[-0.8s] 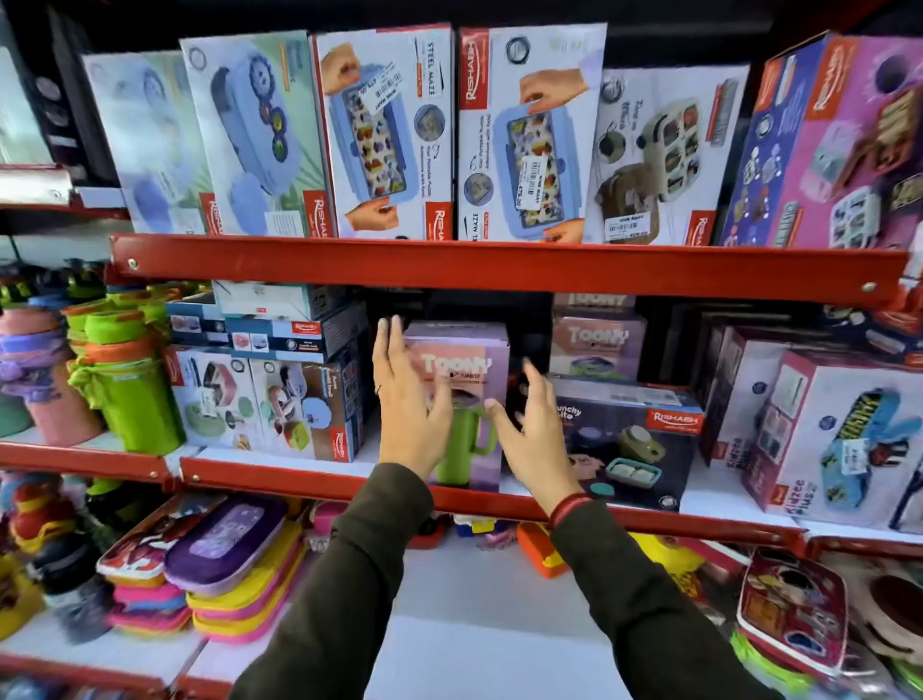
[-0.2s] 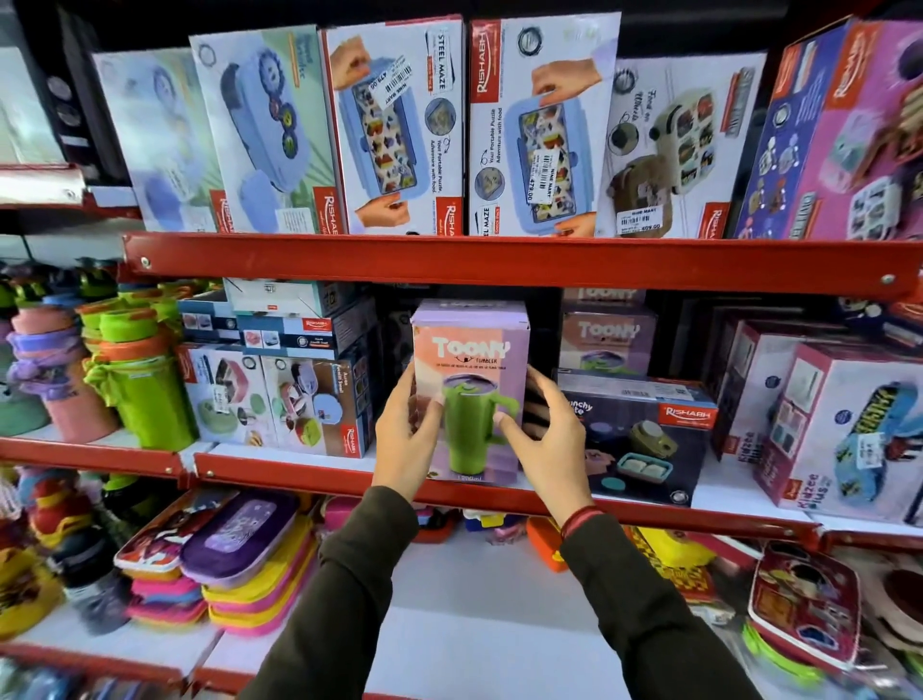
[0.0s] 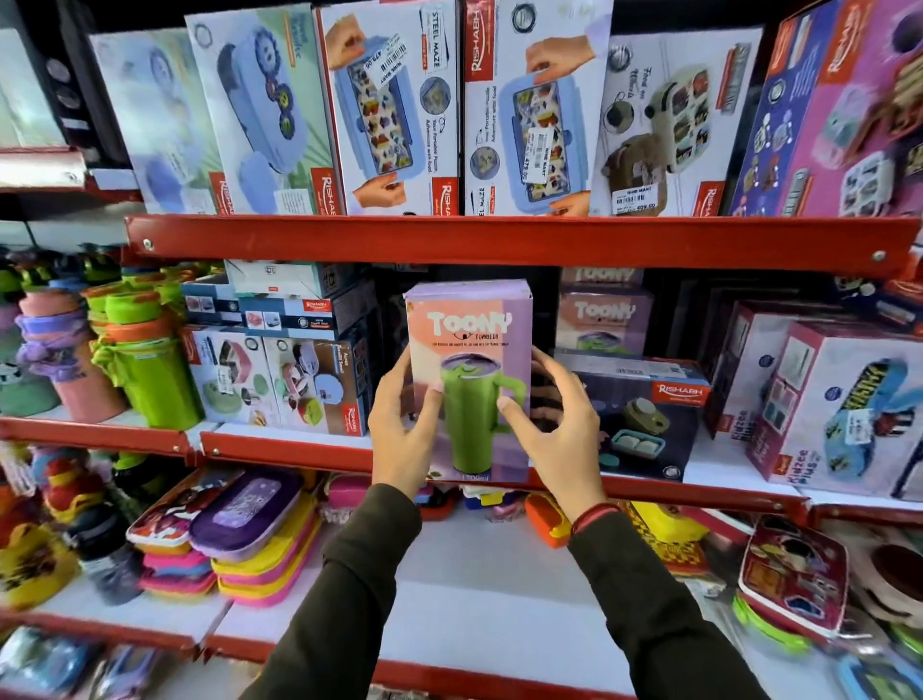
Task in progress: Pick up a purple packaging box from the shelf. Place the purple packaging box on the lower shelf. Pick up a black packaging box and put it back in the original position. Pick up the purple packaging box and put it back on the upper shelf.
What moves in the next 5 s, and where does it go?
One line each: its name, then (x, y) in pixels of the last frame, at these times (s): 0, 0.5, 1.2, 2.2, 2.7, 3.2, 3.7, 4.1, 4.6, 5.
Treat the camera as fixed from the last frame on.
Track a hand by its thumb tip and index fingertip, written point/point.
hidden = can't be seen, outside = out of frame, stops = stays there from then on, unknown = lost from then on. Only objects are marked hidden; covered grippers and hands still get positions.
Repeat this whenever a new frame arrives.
purple Toony tumbler box: (470, 382) (516, 545) (513, 588) (515, 594) (515, 594) (515, 594) (515, 594) (515, 594) (514, 592) (552, 556)
black Crunchy Bite lunchbox box: (632, 416) (632, 416) (632, 416) (623, 411) (602, 394) (489, 384) (453, 400) stops
left hand: (440, 384)/(415, 350) (482, 538)/(461, 500) (484, 615)/(468, 579) (557, 415)/(541, 387) (525, 393)/(512, 367) (423, 398)/(411, 367) (395, 417)/(384, 389) (414, 481)/(411, 448) (475, 600)/(469, 560) (510, 548)/(495, 506)
right hand: (506, 399)/(531, 352) (547, 566)/(577, 525) (551, 625)/(560, 592) (671, 438)/(696, 417) (665, 411)/(685, 395) (541, 412)/(564, 384) (506, 429)/(524, 400) (577, 478)/(577, 460) (546, 626)/(559, 570) (593, 567)/(617, 524)

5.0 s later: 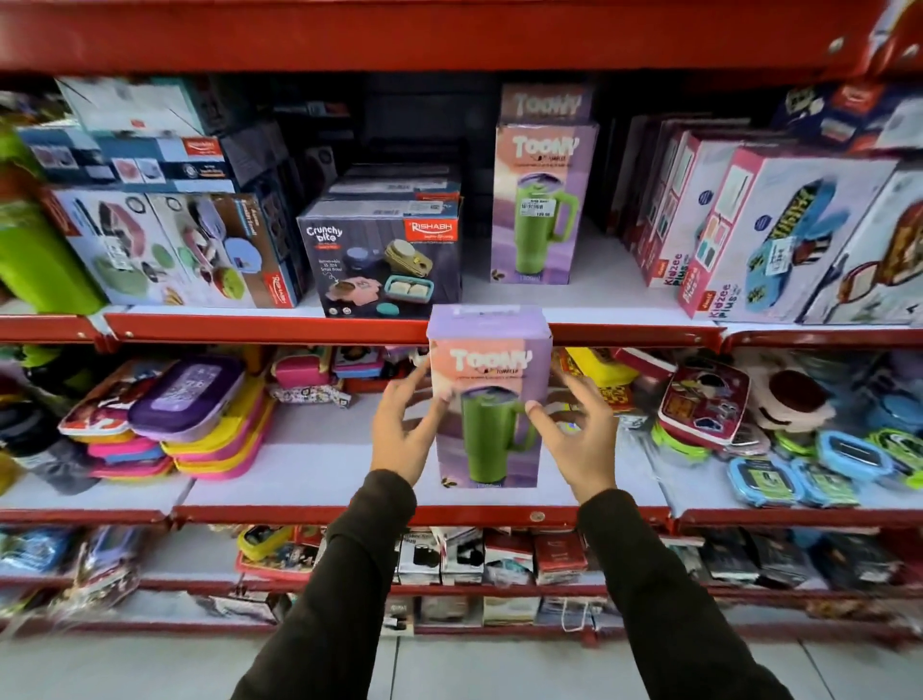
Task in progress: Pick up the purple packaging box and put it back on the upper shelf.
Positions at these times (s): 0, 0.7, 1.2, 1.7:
purple Toony tumbler box: (489, 400) (531, 263) (549, 221) (542, 238)
left hand: (446, 394)/(431, 359) (475, 251)/(457, 198) (503, 225)/(490, 172) (501, 232)/(490, 190)
right hand: (525, 403)/(547, 362) (587, 247)/(605, 203) (593, 226)/(616, 190) (573, 248)/(606, 204)

